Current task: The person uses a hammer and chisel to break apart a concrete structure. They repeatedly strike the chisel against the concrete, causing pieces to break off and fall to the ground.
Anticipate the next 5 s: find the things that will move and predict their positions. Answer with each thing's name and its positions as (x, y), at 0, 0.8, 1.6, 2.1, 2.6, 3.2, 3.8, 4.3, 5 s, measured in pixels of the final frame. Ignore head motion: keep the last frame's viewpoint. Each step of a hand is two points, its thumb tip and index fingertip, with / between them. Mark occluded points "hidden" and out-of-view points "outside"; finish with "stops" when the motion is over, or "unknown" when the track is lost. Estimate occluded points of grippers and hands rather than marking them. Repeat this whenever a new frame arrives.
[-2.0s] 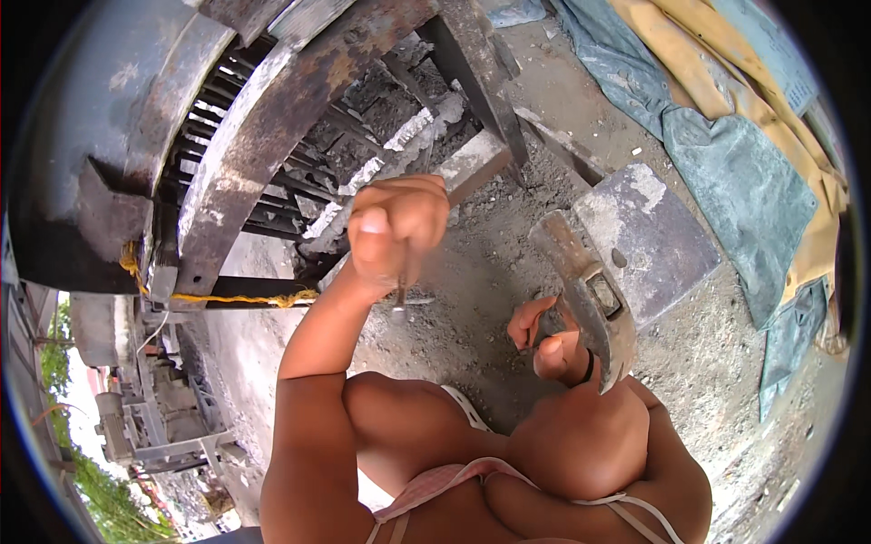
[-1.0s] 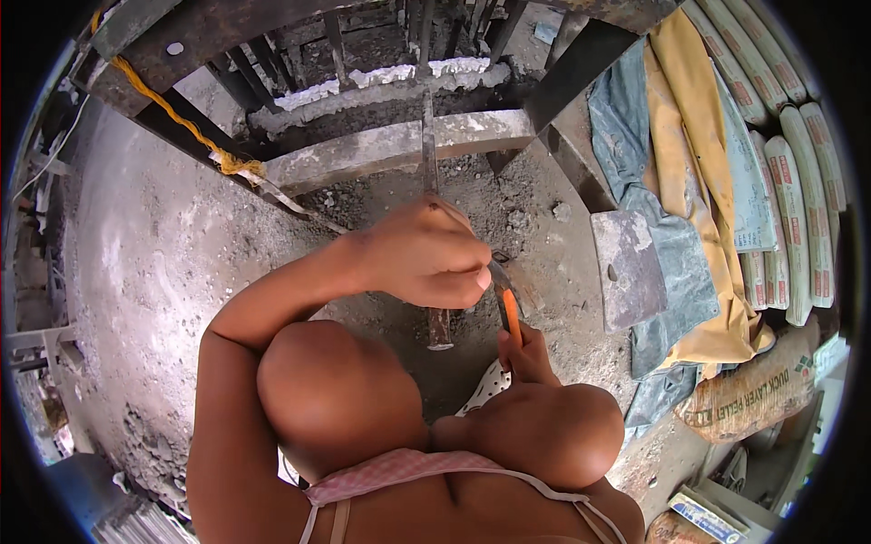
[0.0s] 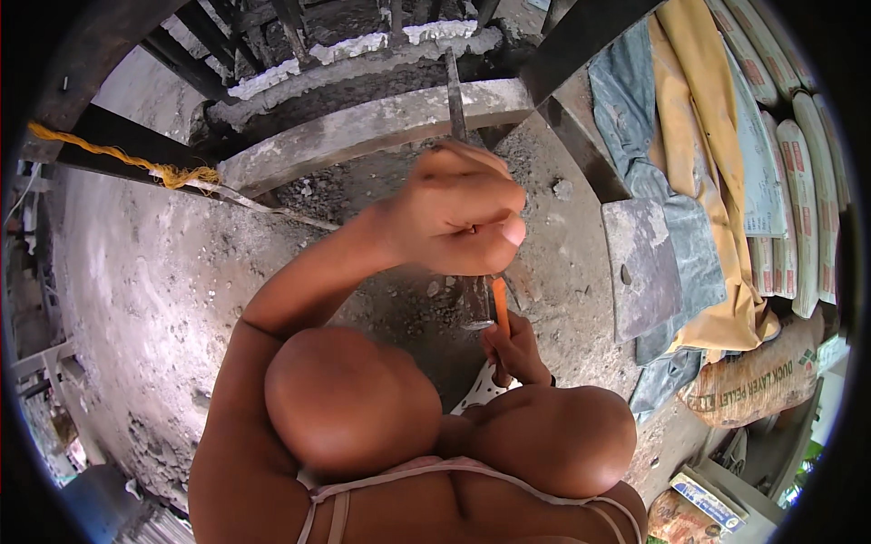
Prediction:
claw hammer with orange and black handle: (499, 299) (583, 403) (556, 340) (579, 378) (561, 335) (554, 372) (580, 353) (545, 333) (499, 358)
long steel chisel: (464, 193) (509, 158) (514, 169) (507, 160) (511, 169) (476, 150) (438, 205) (351, 204) (340, 213)
left hand: (514, 220)/(471, 225) (571, 117)/(525, 186) (569, 142)/(528, 200) (557, 124)/(519, 189) (560, 136)/(520, 193) (544, 188)/(517, 191) (484, 213)/(448, 239) (331, 214)/(368, 238) (252, 260)/(349, 250)
right hand: (487, 323)/(490, 341) (525, 358)/(528, 353) (517, 340)/(513, 331) (521, 365)/(522, 344) (523, 347)/(521, 334) (510, 377)/(521, 342) (539, 374)/(528, 339) (509, 365)/(499, 334) (484, 369)/(476, 330)

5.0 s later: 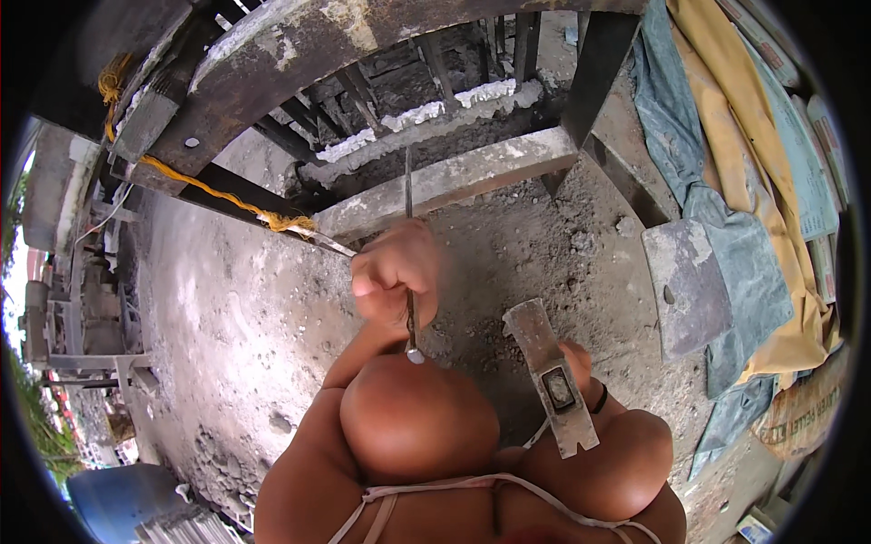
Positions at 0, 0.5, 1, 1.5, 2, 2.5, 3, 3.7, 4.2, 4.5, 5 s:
claw hammer with orange and black handle: (554, 382) (545, 385) (539, 456) (514, 320) (556, 440) (514, 371) (556, 447) (559, 402) (527, 439) (588, 427) (528, 426)
long steel chisel: (410, 252) (425, 241) (435, 228) (438, 226) (438, 228) (442, 222) (434, 223) (442, 255) (455, 241) (451, 239) (438, 245)
left hand: (345, 280)/(419, 281) (363, 261)/(428, 273) (377, 227)/(433, 255) (380, 211)/(435, 242) (382, 221)/(438, 252) (395, 212)/(448, 244) (398, 212)/(436, 251) (418, 284)/(445, 294) (453, 243)/(461, 274) (415, 238)/(451, 272) (357, 241)/(426, 274)
right hand: (539, 391)/(535, 358) (540, 394)/(534, 362) (534, 421)/(530, 379) (522, 373)/(520, 360) (542, 412)/(536, 372) (524, 394)/(532, 362) (545, 422)/(540, 380) (539, 406)/(543, 373) (530, 419)/(525, 382) (562, 412)/(539, 376) (543, 422)/(532, 385)

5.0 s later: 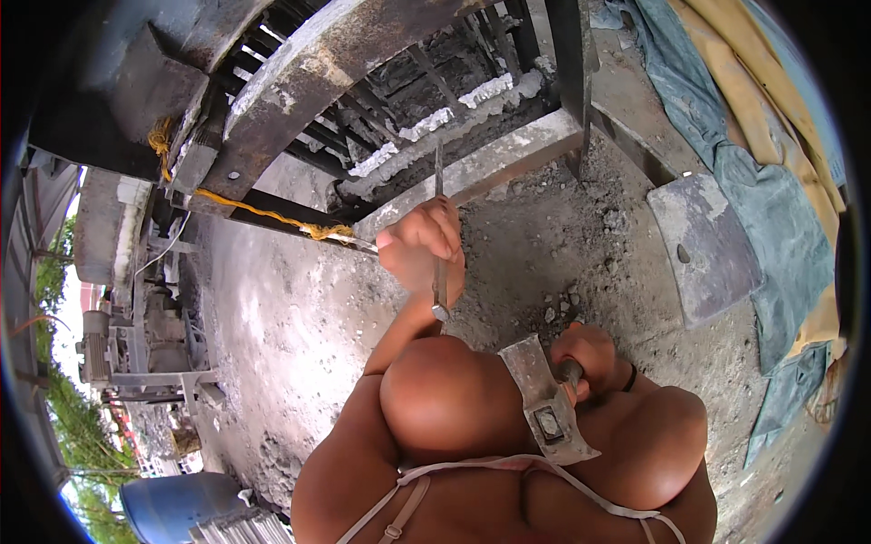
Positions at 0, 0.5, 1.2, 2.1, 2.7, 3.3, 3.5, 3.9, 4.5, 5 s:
claw hammer with orange and black handle: (554, 401) (558, 399) (561, 394) (510, 405) (530, 351) (576, 378) (581, 414) (552, 340) (496, 382) (493, 379)
long steel chisel: (440, 228) (442, 220) (451, 219) (464, 221) (445, 209) (457, 223) (462, 229) (449, 226) (469, 227) (468, 220)
left hand: (369, 232)/(436, 255) (372, 228)/(440, 247) (388, 230)/(450, 249) (411, 216)/(465, 242) (391, 202)/(443, 226) (415, 244)/(465, 261) (443, 236)/(472, 263) (405, 221)/(446, 251) (448, 212)/(447, 256) (437, 169)/(451, 232)
right hand: (566, 396)/(559, 361) (567, 393)/(560, 357) (574, 388)/(563, 357) (539, 397)/(547, 358) (551, 380)/(556, 349) (573, 385)/(564, 352) (575, 393)/(566, 357) (565, 362)/(556, 343) (547, 381)/(544, 362) (547, 389)/(553, 365)

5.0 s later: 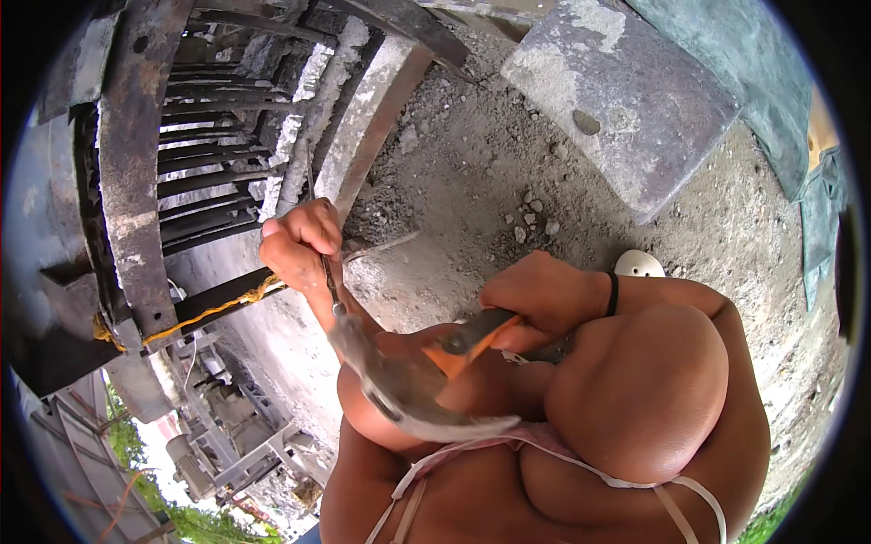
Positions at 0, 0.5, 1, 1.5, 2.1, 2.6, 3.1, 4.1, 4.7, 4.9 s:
claw hammer with orange and black handle: (435, 364) (457, 393) (421, 324) (459, 359) (487, 402) (469, 354) (477, 380) (453, 347) (460, 372) (466, 374)
long steel chisel: (321, 234) (315, 234) (312, 224) (319, 265) (319, 258) (309, 267) (300, 264) (293, 254) (295, 276) (292, 275)
left hand: (258, 220)/(319, 252) (259, 220)/(311, 254) (263, 204)/(311, 239) (268, 278)/(322, 291) (275, 267)/(328, 282) (258, 303)/(315, 289) (256, 308)/(311, 288) (247, 305)/(298, 287) (249, 328)/(300, 306) (251, 327)/(303, 302)

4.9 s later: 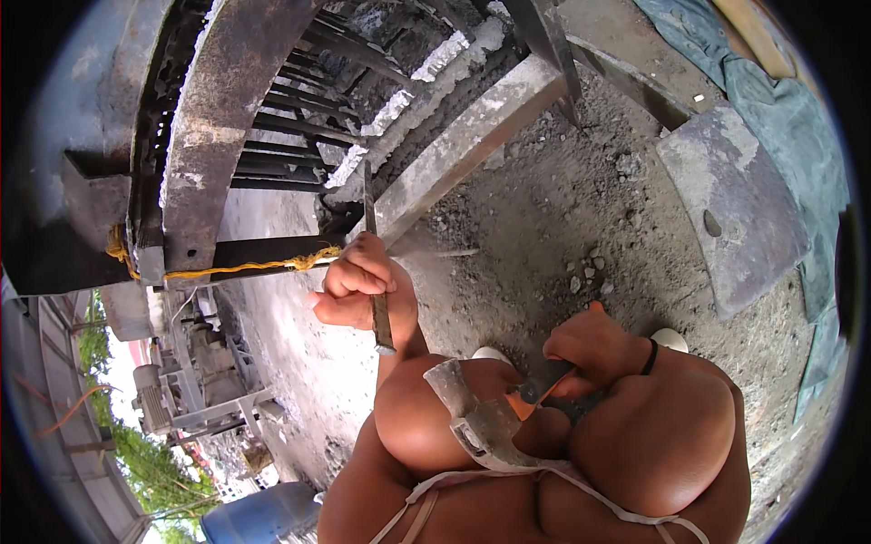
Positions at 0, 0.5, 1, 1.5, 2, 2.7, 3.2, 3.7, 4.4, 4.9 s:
claw hammer with orange and black handle: (512, 407) (488, 384) (512, 425) (517, 317) (511, 316) (510, 323) (512, 374) (533, 400) (553, 411) (531, 348)
long steel chisel: (374, 258) (391, 248) (388, 242) (383, 276) (377, 276) (377, 272) (380, 261) (378, 262) (392, 257) (402, 254)
left hand: (308, 300)/(376, 292) (329, 279)/(391, 272) (328, 266)/(387, 268) (326, 306)/(390, 306) (320, 307)/(380, 300) (332, 299)/(381, 296) (336, 271)/(391, 282) (326, 283)/(378, 288) (362, 270)/(416, 275) (371, 264)/(425, 269)
right hand: (549, 398)/(556, 360) (538, 397)/(548, 352) (546, 407)/(553, 362) (549, 346)/(559, 333) (543, 340)/(556, 335) (543, 350)/(552, 339) (539, 388)/(537, 355) (544, 392)/(545, 358) (554, 388)/(551, 352) (555, 375)/(560, 349)

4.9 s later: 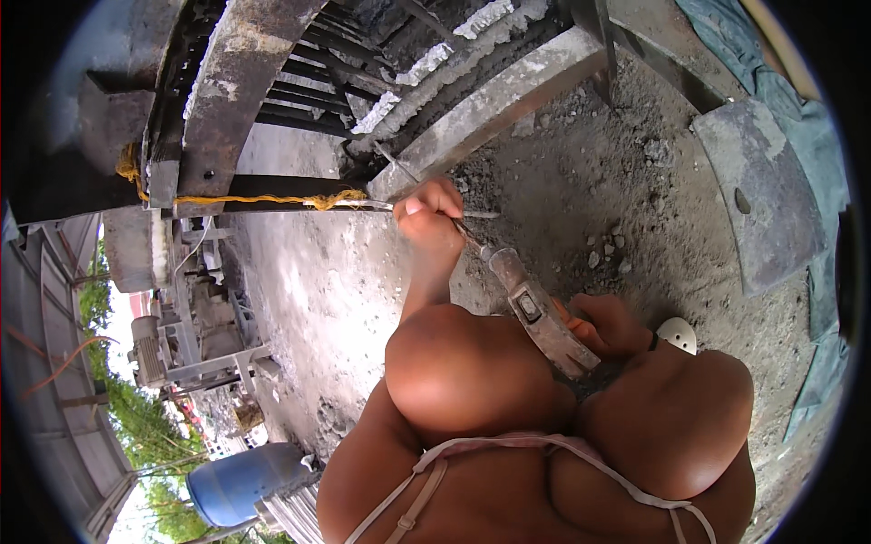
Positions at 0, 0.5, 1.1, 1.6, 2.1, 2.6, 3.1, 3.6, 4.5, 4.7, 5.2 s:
claw hammer with orange and black handle: (550, 313) (580, 364) (569, 303) (561, 369) (530, 311) (549, 352) (547, 329) (502, 349) (534, 357) (510, 412) (470, 336)
long steel chisel: (430, 197) (430, 196) (444, 188) (431, 194) (422, 192) (399, 194) (411, 216) (401, 203) (393, 226) (390, 219) (385, 211)
left hand: (398, 202)/(450, 218) (396, 195)/(452, 212) (467, 169)/(478, 206) (408, 178)/(448, 213) (384, 181)/(429, 214) (356, 185)/(392, 211) (360, 232)/(417, 252) (348, 213)/(399, 233) (320, 246)/(385, 256) (314, 243)/(379, 248) (315, 238)/(378, 241)
right hand: (574, 342)/(578, 319) (580, 348)/(578, 319) (575, 337)/(585, 320) (560, 355)/(569, 326) (550, 354)/(558, 321) (553, 356)/(562, 323) (559, 354)/(563, 323) (537, 364)/(544, 327) (551, 365)/(558, 329) (538, 378)/(546, 331) (527, 352)/(543, 319)

